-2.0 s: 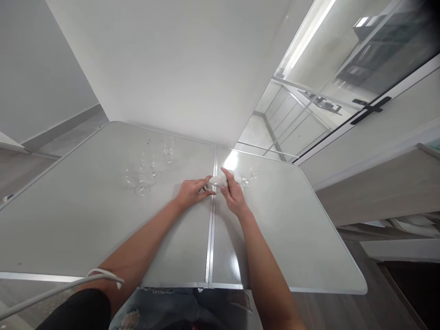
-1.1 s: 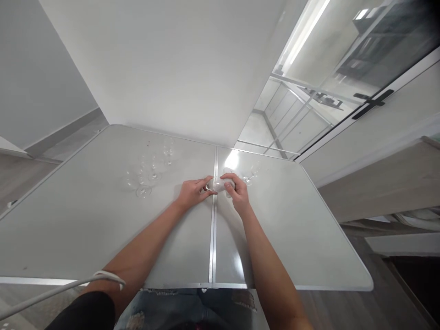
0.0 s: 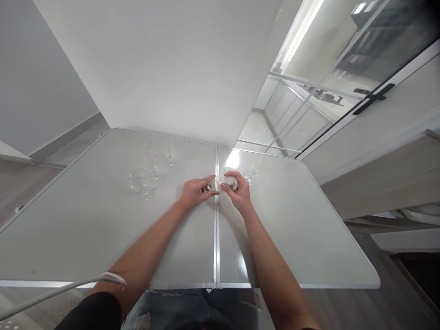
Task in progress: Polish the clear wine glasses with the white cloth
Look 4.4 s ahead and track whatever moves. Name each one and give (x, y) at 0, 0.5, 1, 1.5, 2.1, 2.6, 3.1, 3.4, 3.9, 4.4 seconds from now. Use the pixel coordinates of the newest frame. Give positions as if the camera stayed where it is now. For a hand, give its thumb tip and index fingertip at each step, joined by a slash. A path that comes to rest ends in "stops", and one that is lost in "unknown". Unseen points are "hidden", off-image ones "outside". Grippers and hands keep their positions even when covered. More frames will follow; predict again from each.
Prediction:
white cloth: (230, 184) (232, 182) (237, 180) (229, 176) (212, 177) (219, 180) (214, 172) (221, 186) (228, 167) (221, 172)
clear wine glass: (219, 184) (221, 184) (222, 183) (218, 180) (213, 182) (217, 177) (217, 188) (220, 185) (211, 174) (217, 186)
left hand: (217, 193)/(215, 177) (212, 186)/(212, 185) (212, 187)/(211, 188) (210, 185)/(206, 190) (209, 186)/(207, 187) (209, 183)/(208, 187) (212, 190)/(210, 193) (213, 189)/(211, 191) (205, 178)/(203, 185) (213, 191)/(211, 194)
right hand: (224, 184)/(226, 177) (227, 181)/(228, 174) (236, 176)/(236, 171) (243, 172)/(232, 166) (211, 189)/(204, 184) (233, 175)/(224, 172) (218, 184)/(214, 181) (233, 173)/(227, 176) (218, 186)/(220, 169) (223, 179)/(216, 179)

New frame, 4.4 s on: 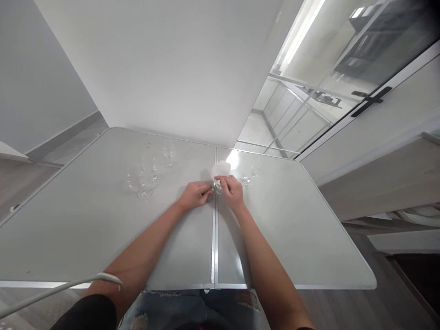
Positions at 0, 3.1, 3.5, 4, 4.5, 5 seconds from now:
white cloth: (221, 172) (207, 192) (204, 194) (206, 199) stops
clear wine glass: (216, 186) (198, 177) stops
left hand: (212, 191)/(210, 194) (200, 178)/(201, 174) (199, 178)/(203, 176) (198, 180)/(205, 175) (201, 181)/(206, 176) (203, 181)/(205, 174)
right hand: (222, 179)/(215, 179) (206, 188)/(210, 192) (205, 189)/(208, 192) (207, 190)/(207, 193) (209, 189)/(207, 193) (212, 184)/(210, 191)

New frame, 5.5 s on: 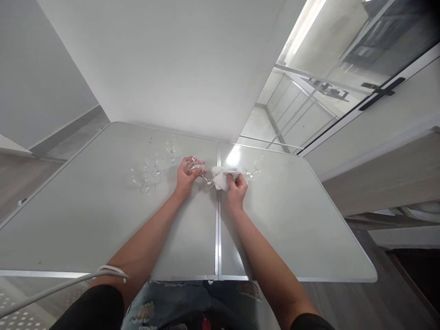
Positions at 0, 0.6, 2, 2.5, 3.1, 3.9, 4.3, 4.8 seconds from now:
white cloth: (223, 178) (215, 184) (213, 186) (212, 186) (215, 184) (211, 187) (213, 178) (217, 196)
clear wine glass: (198, 171) (203, 179) (196, 172) (196, 173) (195, 170) (195, 169) (199, 164) (208, 169)
left hand: (201, 170)/(196, 162) (213, 180)/(208, 177) (208, 172)/(203, 172) (209, 173)/(203, 173) (208, 173)/(203, 172) (207, 171)/(203, 170) (207, 172)/(206, 171) (210, 174)/(212, 176)
right hand: (230, 175)/(228, 176) (215, 179)/(218, 169) (215, 183)/(213, 170) (215, 183)/(213, 169) (218, 181)/(216, 169) (216, 183)/(212, 172) (218, 189)/(210, 178) (215, 182)/(217, 181)

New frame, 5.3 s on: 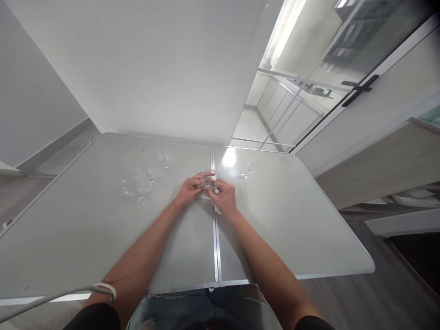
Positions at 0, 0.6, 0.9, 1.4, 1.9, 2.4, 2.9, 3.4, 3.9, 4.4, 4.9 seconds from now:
white cloth: (214, 198) (232, 189) (284, 191) (268, 190) (265, 189) (272, 201) (247, 201) (201, 201) (225, 196) (232, 187) (227, 197)
clear wine glass: (211, 182) (244, 181) (308, 170) (275, 175) (271, 174) (266, 175) stops
clear wine glass: (132, 192) (132, 192) (132, 192) (132, 192) (132, 192) (132, 192) (132, 192) (179, 189) (206, 182) (221, 184) (220, 191)
left hand: (209, 187)/(214, 182) (204, 183)/(208, 171) (205, 182)/(210, 177) (207, 185)/(211, 181) stops
right hand: (209, 188)/(207, 184) (231, 175)/(229, 175) (286, 172)/(286, 173) (269, 179)/(269, 179) (265, 177)/(265, 177) (269, 188)/(271, 188) (142, 198)/(139, 179) (189, 178)/(192, 181) (232, 176)/(223, 174) (238, 176)/(239, 176) (230, 189)/(225, 183)

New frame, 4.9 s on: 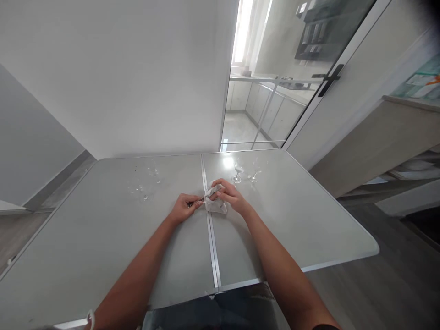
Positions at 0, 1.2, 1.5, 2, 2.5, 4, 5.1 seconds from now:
white cloth: (216, 201) (231, 178) (223, 186) (215, 195) (216, 196) (220, 194) (221, 192)
left hand: (204, 203)/(201, 209) (201, 198)/(200, 204) (202, 199)/(202, 203) (201, 199)/(201, 204) (204, 201)/(205, 201) (204, 200)/(205, 200) (199, 197)/(202, 198)
right hand: (217, 193)/(213, 188) (238, 175)/(239, 175) (218, 186)/(220, 185) (219, 191)/(212, 185) (219, 187)/(214, 174) (224, 183)/(218, 174) (230, 176)/(222, 177)

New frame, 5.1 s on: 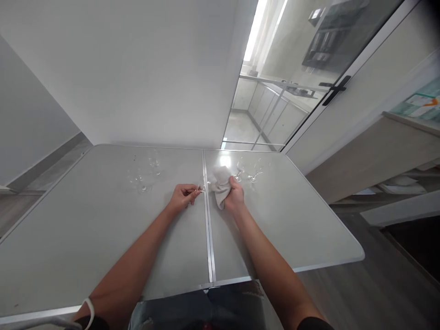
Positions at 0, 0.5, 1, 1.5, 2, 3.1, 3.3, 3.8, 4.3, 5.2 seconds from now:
white cloth: (221, 189) (215, 196) (212, 195) (212, 198) (211, 194) (201, 198) (201, 195) (204, 192) (205, 200) (199, 192)
clear wine glass: (212, 187) (210, 194) (208, 195) (208, 197) (207, 187) (207, 179) (198, 182) (197, 184) (196, 184) (193, 183)
left hand: (200, 191)/(201, 193) (205, 201)/(204, 204) (206, 198)/(200, 205) (205, 200)/(202, 206) (200, 189)/(199, 197) (203, 190)/(203, 193) (203, 192)/(204, 192) (200, 194)/(201, 202) (189, 182)/(196, 175) (191, 183)/(193, 174)
right hand: (231, 174)/(224, 174) (223, 186)/(213, 191) (211, 198)/(207, 187) (212, 203)/(208, 192) (221, 180)/(212, 170) (211, 181)/(201, 179) (198, 189)/(197, 186) (206, 191)/(200, 190) (202, 195)/(199, 193) (195, 200)/(199, 199)

